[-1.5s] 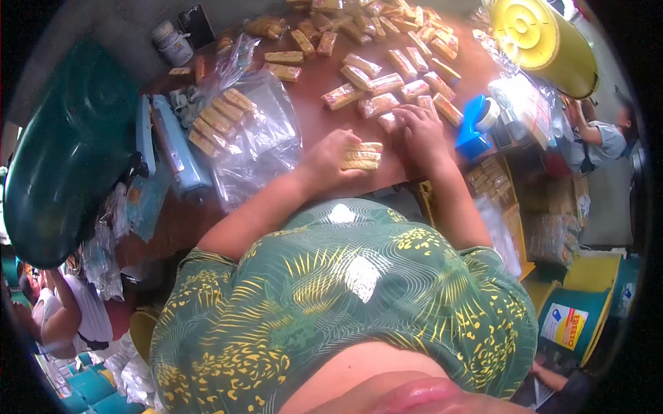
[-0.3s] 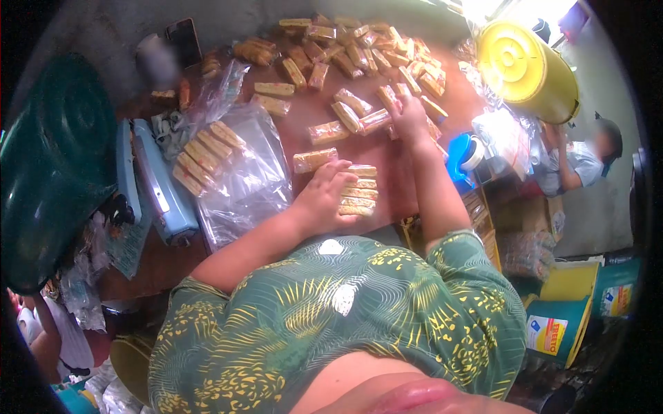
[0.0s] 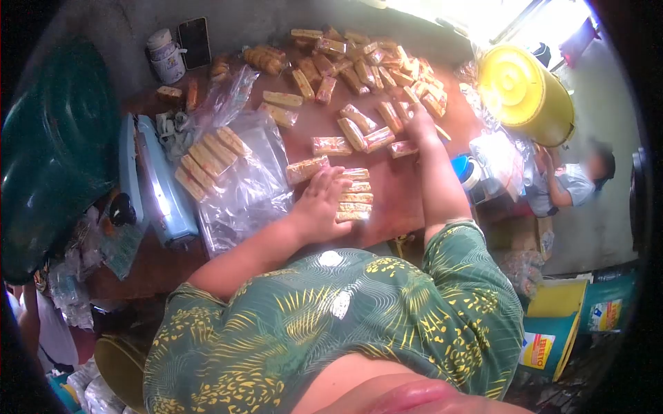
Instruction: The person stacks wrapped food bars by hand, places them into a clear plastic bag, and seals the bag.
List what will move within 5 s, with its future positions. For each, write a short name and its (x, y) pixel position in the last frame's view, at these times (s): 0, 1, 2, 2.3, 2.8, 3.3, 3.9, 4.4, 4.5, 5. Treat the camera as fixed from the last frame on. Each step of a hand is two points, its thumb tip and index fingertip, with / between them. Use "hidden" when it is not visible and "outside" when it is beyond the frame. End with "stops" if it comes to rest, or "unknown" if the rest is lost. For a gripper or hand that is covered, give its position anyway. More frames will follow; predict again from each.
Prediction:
stack of wrapped food bars: (354, 195) (355, 197) (350, 198) (349, 198) (348, 203) (344, 206) (341, 208) (350, 233) (350, 231) (353, 225)
wrapped food bar: hidden hidden hidden hidden hidden hidden (317, 102) (370, 195) (356, 186) (367, 175)
left hand: (348, 222)/(348, 183) (349, 225)/(348, 180) (346, 229)/(350, 180) (346, 229)/(348, 177) (342, 233)/(340, 183) (339, 237)/(340, 188) (335, 236)/(337, 190) (334, 259)/(353, 193) (334, 258)/(350, 185) (337, 252)/(350, 195)
right hand: (401, 112)/(410, 107) (343, 48)/(350, 46) (300, 82)/(308, 70) (299, 78)/(305, 69) (314, 104)/(322, 90) (284, 106)/(270, 83) (328, 108)/(337, 91) (374, 204)/(378, 190) (365, 195)/(365, 179) (400, 167)/(397, 157)

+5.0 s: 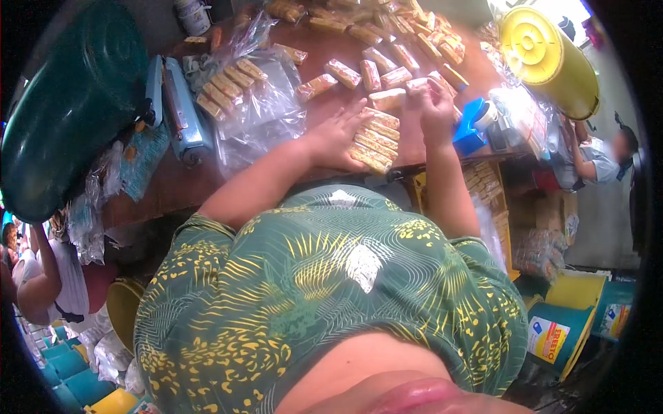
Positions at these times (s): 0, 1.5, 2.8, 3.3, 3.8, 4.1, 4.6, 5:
stack of wrapped food bars: (375, 141) (291, 124) (301, 123) (290, 123) hidden hidden hidden hidden
clear plastic bag with food bars: hidden (247, 106) (271, 120) (277, 119) (328, 78) (355, 111) (356, 106) (357, 112)
left hand: (360, 167)/(372, 113) (259, 138)/(261, 142) (302, 126)/(303, 100) (346, 177)/(342, 162) (288, 54)/(267, 41) (331, 73)/(307, 41) (338, 116)/(338, 89) (353, 67)/(359, 70)
right hand: (418, 89)/(415, 84) (289, 139)/(296, 106) (316, 158)/(317, 136) (339, 143)/(333, 133) (395, 59)/(397, 52) (410, 107)/(430, 57) (369, 125)/(379, 88) (401, 79)/(393, 74)

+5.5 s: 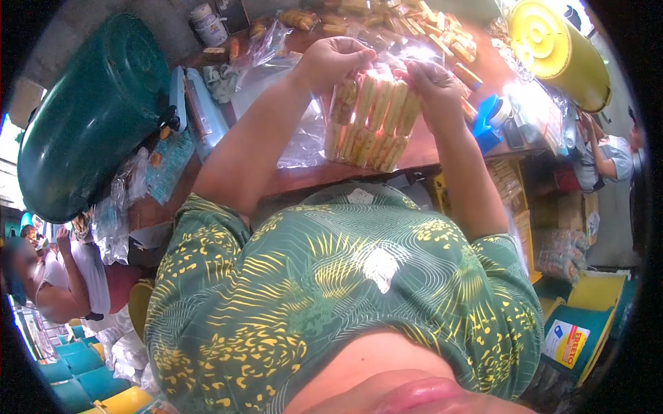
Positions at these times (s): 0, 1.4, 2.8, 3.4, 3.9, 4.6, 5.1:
clear plastic bag with food bars: (373, 116) (425, 138) (394, 113) (392, 120) (392, 139) (400, 126) (406, 139)
left hand: (373, 53)/(371, 61) (405, 136)/(418, 120) (412, 51)/(409, 59) (403, 59)/(402, 64) (419, 116)/(424, 111) (347, 143)/(355, 147) (336, 183)/(329, 187)
right hand: (410, 66)/(404, 64) (487, 97)/(482, 97) (446, 53)/(441, 50) (431, 55)/(426, 55) (405, 85)/(393, 73) (421, 90)/(420, 93) (454, 106)/(447, 102)

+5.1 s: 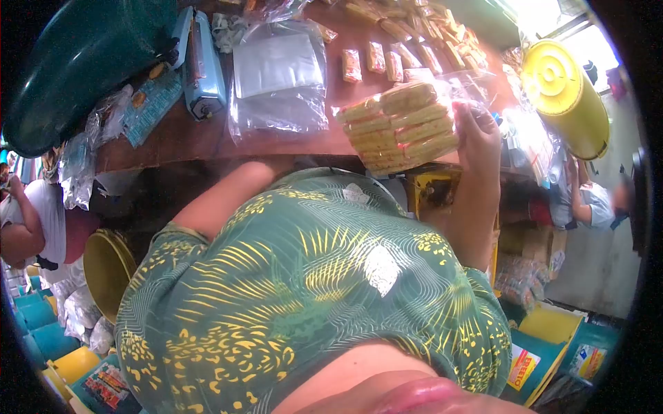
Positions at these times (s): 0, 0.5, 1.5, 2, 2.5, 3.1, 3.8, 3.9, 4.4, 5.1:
clear plastic bag with food bars: (402, 126) (408, 131) (393, 102) (396, 105) (394, 109) (397, 112) (394, 117) (396, 111) (405, 115) (408, 118)
left hand: (313, 159)/(304, 163) (296, 176)/(284, 175) (406, 82)/(406, 86) (406, 73)/(401, 90) (389, 81)/(394, 72) (397, 90)/(399, 86) (395, 95)/(392, 81) (397, 88)/(385, 77) (396, 82)/(397, 83) (407, 88)/(402, 91)
right hand: (461, 106)/(455, 101) (465, 106)/(458, 103) (423, 95)/(438, 51) (407, 99)/(430, 57) (420, 90)/(427, 77) (417, 96)/(418, 96) (413, 92)/(421, 88) (408, 92)/(418, 93) (495, 140)/(492, 141) (470, 121)/(468, 132)

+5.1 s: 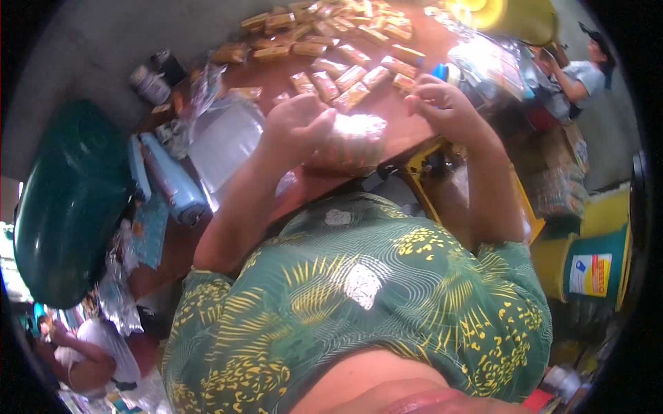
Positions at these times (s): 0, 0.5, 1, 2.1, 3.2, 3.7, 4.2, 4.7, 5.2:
left hand: (329, 116)/(328, 120) (324, 124)/(318, 128) (315, 115)/(321, 112) (311, 115)/(317, 114) stops
right hand: (406, 105)/(414, 114) (362, 139)/(370, 147) (461, 90)/(459, 83) (455, 79)/(452, 66) (456, 86)/(460, 70) (457, 86)/(455, 66) (454, 84)/(456, 81) (451, 123)/(455, 121) (448, 115)/(441, 119)

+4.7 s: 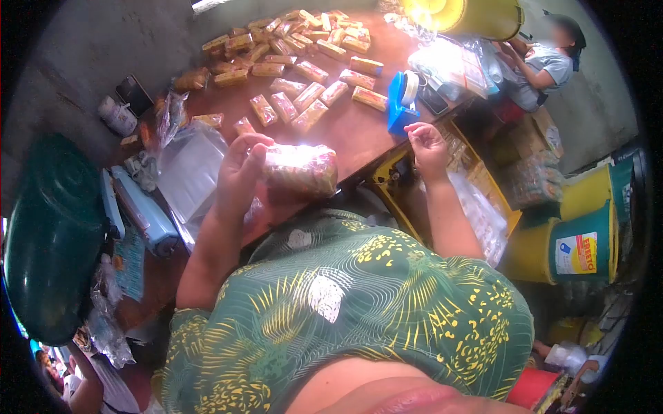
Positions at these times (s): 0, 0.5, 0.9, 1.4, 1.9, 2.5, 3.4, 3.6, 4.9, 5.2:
clear plastic bag with food bars: (300, 170) (299, 173) (298, 172) (301, 179) (302, 168) (307, 169) (289, 161) (348, 163) hidden hidden
left hand: (257, 146)/(267, 144) (259, 145)/(270, 144) (262, 140)/(274, 142) (263, 137)/(276, 141) (267, 131)/(277, 133) (268, 137)/(278, 140) (292, 167)/(291, 149) (308, 187)/(304, 167) (208, 188)/(199, 192) (201, 184)/(197, 186)
right hand: (411, 132)/(415, 130) (408, 124)/(402, 129) (419, 132)/(428, 133) (273, 174)/(289, 147) (279, 155)/(295, 120) (280, 171)/(294, 140) (301, 165)/(292, 127) (365, 167)/(356, 129) (413, 121)/(417, 108) (234, 204)/(221, 197)

